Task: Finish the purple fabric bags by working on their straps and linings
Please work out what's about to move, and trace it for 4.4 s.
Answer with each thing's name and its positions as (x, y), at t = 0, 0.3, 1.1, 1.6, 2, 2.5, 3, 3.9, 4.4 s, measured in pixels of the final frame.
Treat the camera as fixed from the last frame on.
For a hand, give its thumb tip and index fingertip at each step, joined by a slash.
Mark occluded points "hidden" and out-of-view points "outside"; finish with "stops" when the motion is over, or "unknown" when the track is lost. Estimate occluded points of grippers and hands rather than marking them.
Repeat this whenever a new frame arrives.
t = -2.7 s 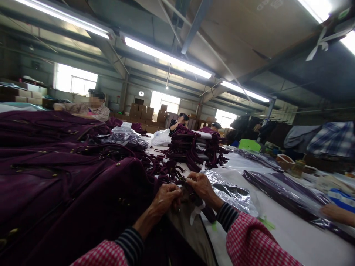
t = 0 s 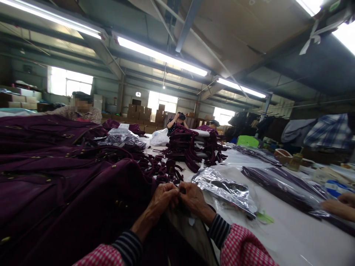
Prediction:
purple fabric bag with gold buckles: (150, 233) (148, 234) (151, 237) (150, 238) (151, 235) (150, 239) (150, 243) (152, 262) (152, 253)
left hand: (178, 191)/(178, 196) (179, 192)/(179, 197) (179, 193)/(179, 198) (181, 191)/(179, 197) (179, 193)/(176, 188) (181, 190)/(177, 189) (181, 189)/(180, 189) (181, 195)/(182, 196) (181, 192)/(180, 195)
right hand: (179, 192)/(178, 195) (182, 190)/(183, 192) (185, 189)/(180, 185) (183, 188)/(183, 188) (185, 181)/(187, 183) (185, 185)/(186, 187) (181, 189)/(183, 190) (181, 194)/(182, 195) (181, 193)/(182, 195)

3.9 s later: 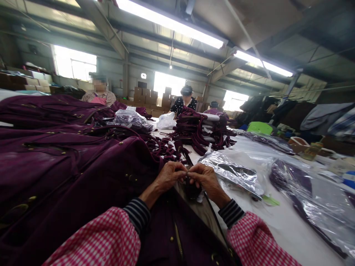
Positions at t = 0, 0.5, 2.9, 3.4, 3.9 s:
purple fabric bag with gold buckles: (161, 225) (161, 219) (191, 215) (167, 188) (171, 179)
left hand: (188, 174)/(189, 175) (189, 171)/(187, 174) (204, 183)/(208, 178) (186, 157)/(182, 161) (182, 149)/(179, 154)

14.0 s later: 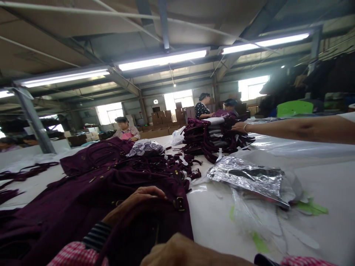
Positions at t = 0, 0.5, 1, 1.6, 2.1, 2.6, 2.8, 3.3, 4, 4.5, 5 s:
purple fabric bag with gold buckles: (133, 225) (135, 224) (137, 217) (140, 206) (147, 203) (153, 199) (141, 215) (140, 222) (120, 247) (127, 234) (128, 237)
left hand: (159, 197)/(163, 196) (179, 177)/(175, 180) (179, 174)/(178, 174) (178, 162)/(180, 168) unknown

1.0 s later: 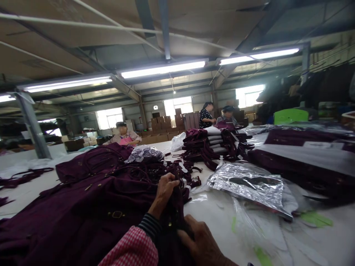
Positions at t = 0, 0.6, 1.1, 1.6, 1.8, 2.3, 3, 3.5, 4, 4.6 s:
purple fabric bag with gold buckles: (133, 229) (138, 217) (145, 213) (151, 209) (138, 227) (137, 235) (113, 264) (122, 249) (123, 252) (138, 260)
left hand: (179, 182)/(178, 182) (179, 169)/(181, 176) unknown
right hand: (183, 230)/(183, 231) (181, 178)/(176, 173) outside (190, 206)/(188, 204) (194, 201)/(191, 204) (204, 253)/(202, 259) outside (197, 254)/(189, 254) (201, 252)/(203, 257) (194, 235)/(193, 230)

